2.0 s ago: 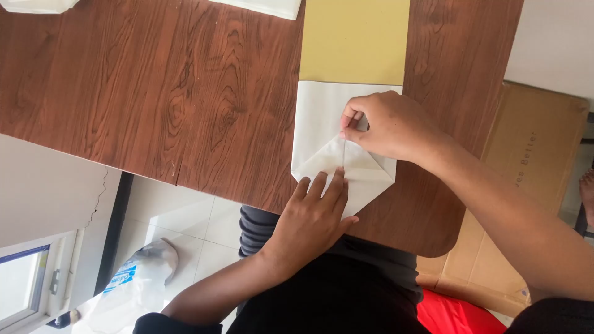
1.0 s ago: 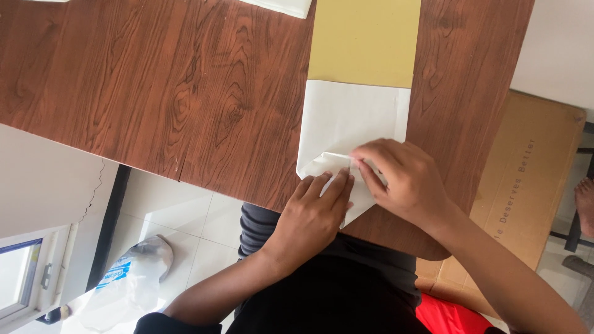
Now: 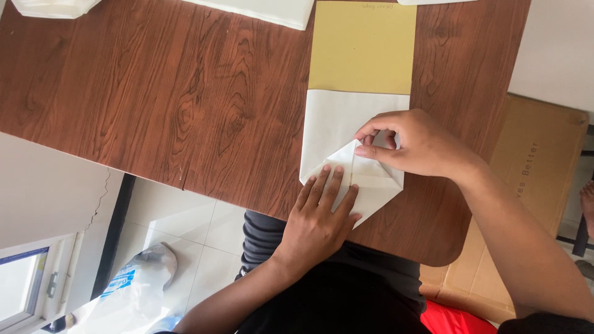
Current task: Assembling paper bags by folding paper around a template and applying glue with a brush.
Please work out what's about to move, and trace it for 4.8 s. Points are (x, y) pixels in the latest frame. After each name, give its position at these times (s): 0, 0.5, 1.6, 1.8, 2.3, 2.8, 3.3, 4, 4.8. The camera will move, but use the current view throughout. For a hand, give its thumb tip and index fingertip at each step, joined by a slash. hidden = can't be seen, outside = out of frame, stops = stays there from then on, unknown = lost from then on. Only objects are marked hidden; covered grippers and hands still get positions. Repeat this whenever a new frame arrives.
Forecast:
left hand: (361, 210)/(355, 186) (371, 225)/(357, 187) (365, 218)/(358, 184) (355, 211)/(356, 186) (328, 163)/(325, 155) (326, 161)/(326, 159) (322, 160)/(322, 159) (315, 156)/(316, 158) (313, 158)/(324, 157)
right hand: (362, 151)/(360, 148) (363, 154)/(362, 158) (379, 160)/(378, 159) (377, 160)/(375, 158) (371, 165)/(370, 162) (371, 168)/(369, 168) (370, 170)/(368, 170) (359, 173)/(359, 176) (357, 177)/(356, 178)

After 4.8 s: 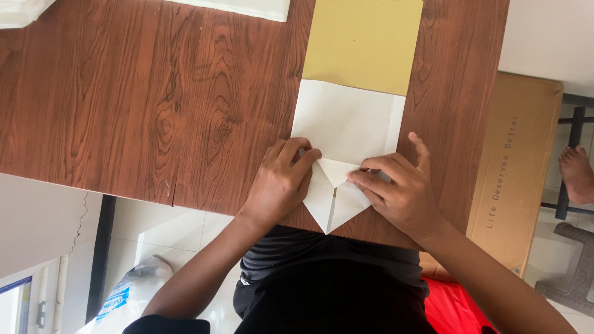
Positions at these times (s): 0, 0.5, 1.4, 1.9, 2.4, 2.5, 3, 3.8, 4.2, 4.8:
white paper bag wrapped around a yellow template: (343, 146) (344, 146) (343, 146) (344, 146) (343, 146) (345, 145) (342, 148) (346, 156) (345, 162) (340, 162)
left hand: (306, 158)/(318, 156) (306, 159)/(314, 157) (305, 161)/(315, 158) (309, 158)/(310, 165) (308, 158)/(310, 166) (308, 157)/(310, 167) (329, 183)/(312, 167) (320, 192)/(313, 168) (299, 183)/(310, 171) (299, 194)/(310, 176)
right hand: (354, 173)/(353, 175) (357, 177)/(353, 178) (357, 177)/(352, 181) (356, 181)/(351, 183) (353, 181)/(352, 182) (353, 184)/(353, 186) (359, 191)/(355, 192) (329, 229)/(324, 199) (333, 246)/(331, 202) (336, 265)/(339, 223)

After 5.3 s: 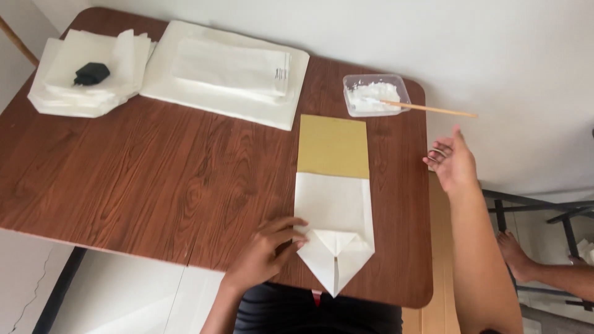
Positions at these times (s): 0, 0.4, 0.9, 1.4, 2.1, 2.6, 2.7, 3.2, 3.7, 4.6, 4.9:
wooden glue brush: (422, 108) (439, 94) (435, 85) (466, 164) (456, 308) outside stops
left hand: (299, 247)/(307, 241) (302, 247)/(298, 245) (295, 228)/(289, 237) (308, 239)/(301, 235) (321, 253)/(333, 235) (323, 254)/(335, 236) stops
right hand: (459, 126)/(441, 141) (455, 90)/(444, 94) (438, 83)/(434, 86) (494, 166)/(485, 170) (504, 326)/(479, 318) outside outside outside outside outside outside

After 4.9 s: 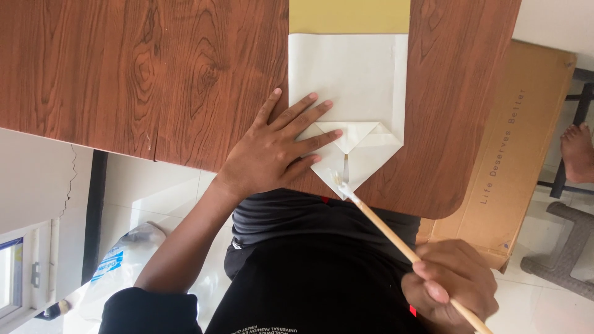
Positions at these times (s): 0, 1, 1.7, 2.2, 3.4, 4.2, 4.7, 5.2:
wooden glue brush: (416, 260) (449, 261) (449, 258) (460, 256) (480, 258) (471, 260) (467, 269) (494, 264)
left hand: (323, 155)/(342, 130) (321, 155)/(340, 130) (321, 154)/(342, 130) (321, 156)/(340, 131) (320, 156)/(341, 130) (326, 180)/(349, 146) (326, 168)/(350, 146) (325, 169)/(348, 145)
right hand: (443, 283)/(428, 268) (516, 314)/(487, 281) (490, 278)/(466, 266) (498, 275)/(471, 257) (535, 286)/(495, 265) (501, 266)/(470, 253) (506, 287)/(472, 267) (579, 309)/(532, 276)

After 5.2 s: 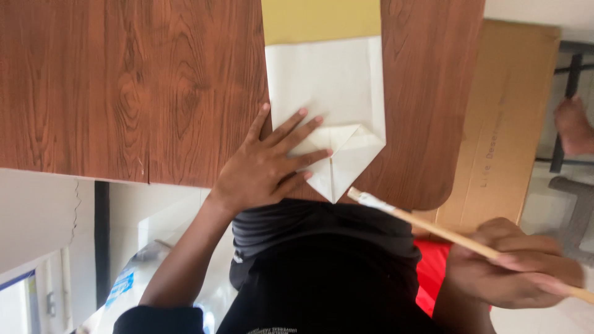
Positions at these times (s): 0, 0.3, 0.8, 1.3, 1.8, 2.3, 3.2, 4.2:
wooden glue brush: (483, 250) outside (489, 157) (460, 154) (467, 162) (422, 96) (496, 87) (473, 227)
left hand: (314, 175)/(333, 150) (313, 174)/(332, 148) (311, 167)/(328, 142) (313, 175)/(330, 142) (316, 174)/(332, 140) (316, 174)/(332, 141) (315, 184)/(332, 146) (317, 205)/(329, 143)
right hand: (563, 286)/(520, 258) outside (582, 145)/(546, 151) (488, 138)/(476, 148) (529, 138)/(513, 151) (424, 75)/(428, 101) (562, 46)/(523, 71) (503, 239)/(490, 222)

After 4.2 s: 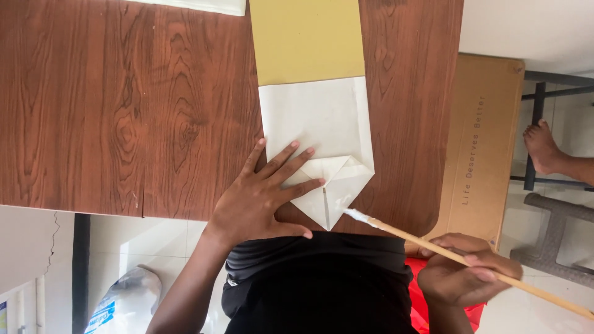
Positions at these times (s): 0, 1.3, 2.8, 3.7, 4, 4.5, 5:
wooden glue brush: (464, 261) (452, 274) outside hidden hidden hidden hidden
left hand: (315, 237)/(326, 177) (304, 201)/(324, 178) (299, 201)/(319, 181) (311, 217)/(325, 173) (314, 222)/(330, 177) (315, 224)/(328, 177) (312, 214)/(327, 178)
right hand: (492, 275)/(479, 255) (489, 294)/(470, 273) outside (333, 241)/(347, 248) (333, 227)/(339, 230) (330, 226)/(348, 238) (339, 218)/(345, 219)

